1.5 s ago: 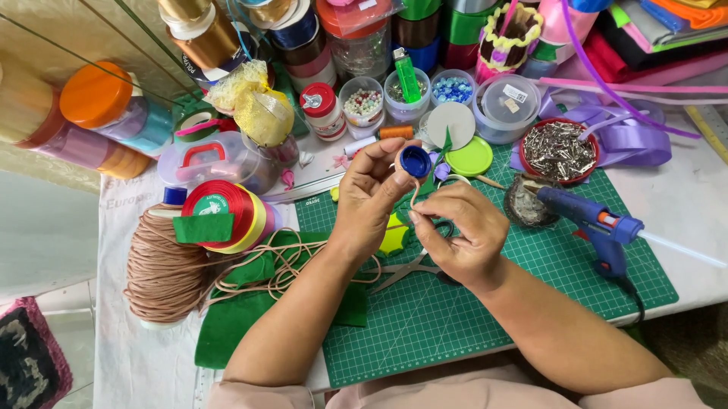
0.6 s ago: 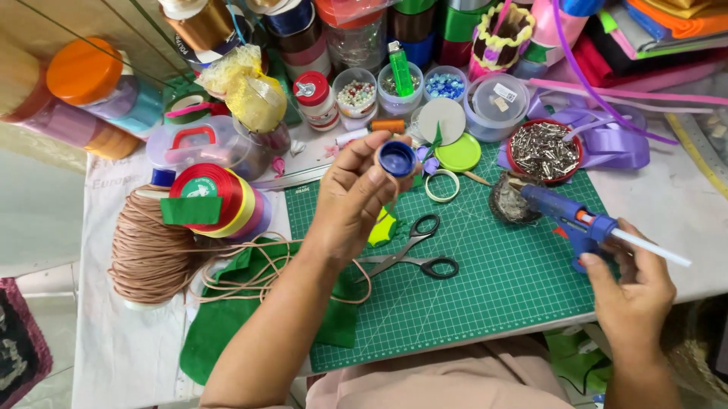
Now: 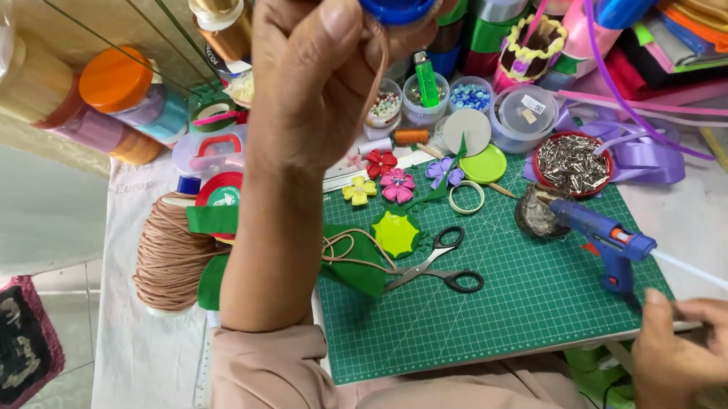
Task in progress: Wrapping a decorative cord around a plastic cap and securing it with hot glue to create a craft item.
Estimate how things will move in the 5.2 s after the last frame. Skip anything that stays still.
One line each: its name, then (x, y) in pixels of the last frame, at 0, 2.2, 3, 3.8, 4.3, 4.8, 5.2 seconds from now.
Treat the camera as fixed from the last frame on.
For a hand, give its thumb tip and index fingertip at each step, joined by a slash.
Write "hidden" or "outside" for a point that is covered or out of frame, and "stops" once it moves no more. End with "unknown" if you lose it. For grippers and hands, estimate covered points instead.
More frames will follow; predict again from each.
blue plastic cap: (398, 9) (312, 50) (402, 131) (376, 120) (387, 128) stops
blue hot glue gun: (603, 235) (603, 235) (625, 238) (496, 177) (484, 186) stops
tan cord strand: (355, 248) (351, 218) (294, 218) (281, 212) (288, 209) stops
left hand: (354, 16)/outside (289, 60)/(301, 29) (386, 142)/(402, 113) (368, 133)/(371, 102) (381, 142)/(381, 112) (387, 147)/(384, 117) (387, 149)/(382, 117)

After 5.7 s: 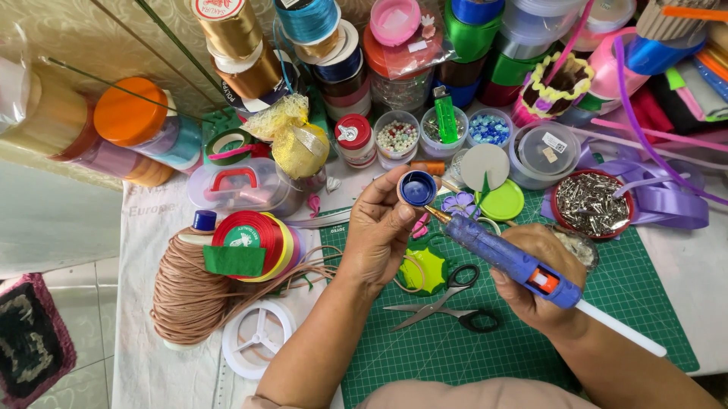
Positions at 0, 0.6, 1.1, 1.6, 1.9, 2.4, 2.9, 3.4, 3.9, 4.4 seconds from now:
blue plastic cap: (416, 189) (418, 188) (419, 190) (418, 192) (416, 194) (413, 200) (408, 208) (405, 218) (405, 225) (405, 229)
blue hot glue gun: (513, 260) (516, 257) (523, 252) (529, 249) (531, 247) (533, 249) (533, 242) (528, 239) stops
tan cord strand: (315, 267) (315, 266) (316, 266) (316, 265) (316, 264) (316, 265) (313, 265) (371, 289) (370, 283) (368, 276)
left hand: (413, 208)/(405, 171) (414, 208)/(407, 170) (409, 207)/(407, 174) (402, 201)/(417, 175) (395, 200)/(421, 174) (391, 193)/(426, 178) (387, 194)/(428, 185) (385, 199)/(426, 193) (387, 209)/(425, 203) (395, 216)/(424, 208)
right hand: (495, 267)/(497, 251) (498, 265)/(499, 251) (505, 262)/(505, 250) (507, 267)/(510, 248) (509, 268)/(509, 251) (508, 271)/(507, 253) (510, 266)/(507, 263) (512, 268)/(501, 252) (511, 269)/(499, 260) (509, 268)/(496, 252)

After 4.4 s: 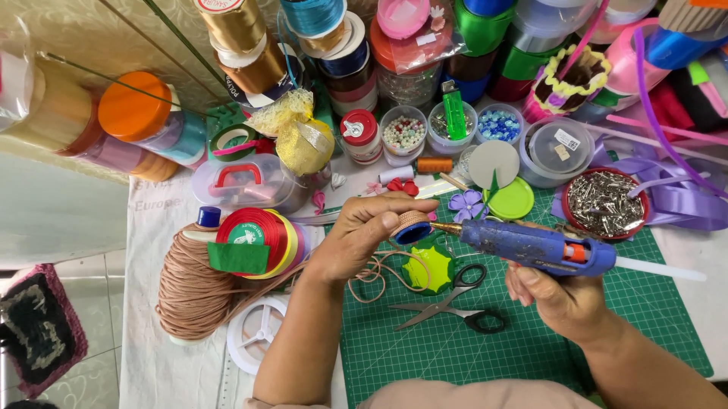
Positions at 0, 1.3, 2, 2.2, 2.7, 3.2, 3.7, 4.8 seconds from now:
blue plastic cap: (412, 228) (421, 217) (408, 197) (410, 197) (400, 184) (399, 179) (369, 172) (385, 179)
blue hot glue gun: (536, 247) (525, 247) (669, 243) (710, 250) (649, 289) (650, 301) stops
tan cord strand: (373, 276) (371, 279) (385, 268) (391, 268) (385, 274) (380, 282) (369, 277) (405, 203)
left hand: (402, 215)/(431, 207) (420, 214)/(434, 197) (395, 192)/(410, 172) (400, 193)/(407, 164) (389, 189)/(390, 163) (394, 188)/(385, 158) (370, 185)/(352, 154) (365, 184)/(374, 165)
right hand: (518, 270)/(505, 253) (516, 269)/(507, 240) (627, 255)/(603, 239) (671, 251)/(662, 251) (632, 305)/(645, 275) unknown

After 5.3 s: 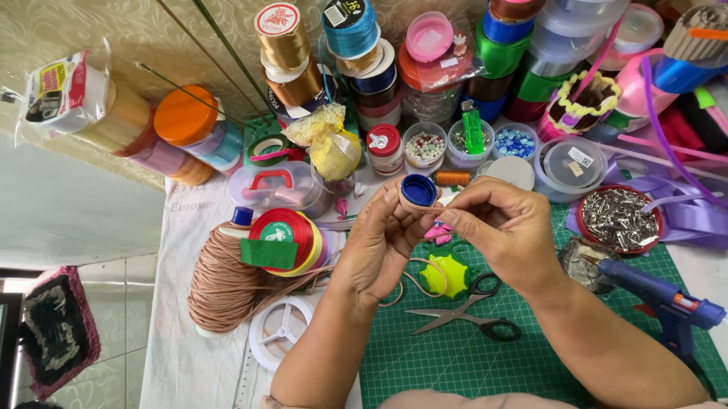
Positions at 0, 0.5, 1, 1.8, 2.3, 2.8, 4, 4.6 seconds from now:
blue plastic cap: (417, 192) (422, 206) (424, 208) (433, 193) (408, 188) (424, 197) (432, 196) (389, 191)
tan cord strand: (433, 210) (432, 227) (433, 227) (416, 262) (400, 269) (440, 216) (418, 262) (400, 271)
left hand: (395, 192)/(414, 180) (401, 199)/(421, 188) (403, 195)/(426, 186) (441, 223)/(429, 175) (414, 200)/(402, 170) (418, 206)/(421, 188) (419, 199)/(424, 186) (394, 199)/(388, 185)
right hand: (443, 212)/(445, 212) (436, 222)/(447, 223) (438, 226)/(446, 224) (444, 213)/(458, 212) (438, 212)/(427, 223) (460, 218)/(455, 233) (447, 206)/(452, 220) (430, 222)/(414, 235)

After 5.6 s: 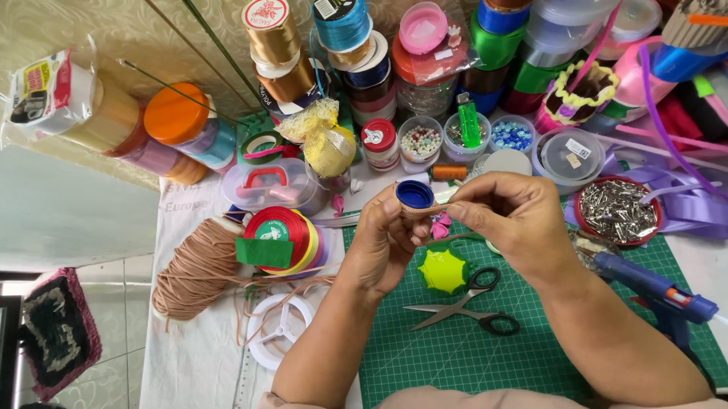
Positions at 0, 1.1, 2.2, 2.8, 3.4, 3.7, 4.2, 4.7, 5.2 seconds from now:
blue plastic cap: (414, 197) (424, 235) (416, 189) (427, 199) (433, 215) (433, 213) (436, 201) stops
tan cord strand: (438, 207) (447, 243) (433, 206) (444, 218) (446, 233) (442, 233) (443, 223) stops
left hand: (397, 204)/(414, 202) (404, 224)/(435, 235) (418, 204)/(406, 168) (413, 206)/(427, 184) (416, 216)/(440, 198) (415, 214)/(438, 193) (418, 213)/(433, 179) (434, 217)/(433, 176) (439, 219)/(433, 176)
right hand: (448, 208)/(449, 208) (441, 246)/(432, 209) (439, 212)/(445, 188) (451, 225)/(456, 220) (448, 234)/(453, 203) (446, 235)/(446, 195) (445, 227)/(449, 185) stops

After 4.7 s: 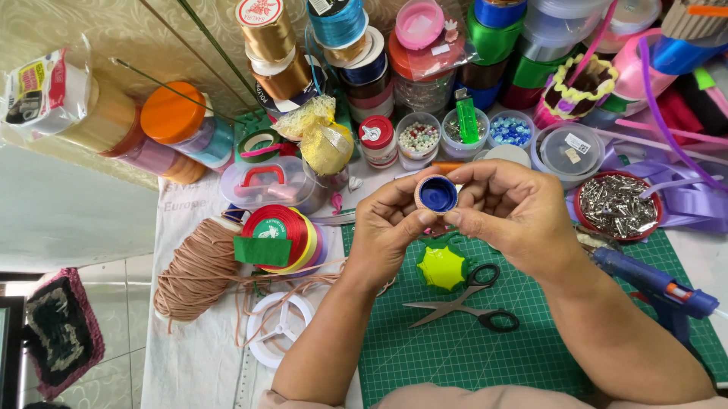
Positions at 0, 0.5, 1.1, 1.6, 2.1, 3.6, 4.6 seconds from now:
blue plastic cap: (436, 194) (434, 194) (429, 192) (410, 180) (426, 192) (415, 184) (421, 208)
tan cord strand: (440, 216) (441, 215) (438, 213) (425, 202) (439, 211) (431, 202) (436, 219)
left hand: (434, 214)/(432, 172) (438, 216)/(432, 172) (436, 216)/(426, 167) (406, 191)/(405, 158) (419, 198)/(431, 167) (408, 196)/(415, 163) (412, 221)/(424, 172)
right hand: (446, 218)/(449, 177) (444, 218)/(449, 177) (437, 215)/(446, 176) (439, 216)/(440, 183) (447, 212)/(450, 179) (447, 198)/(444, 197) (440, 216)/(435, 208)

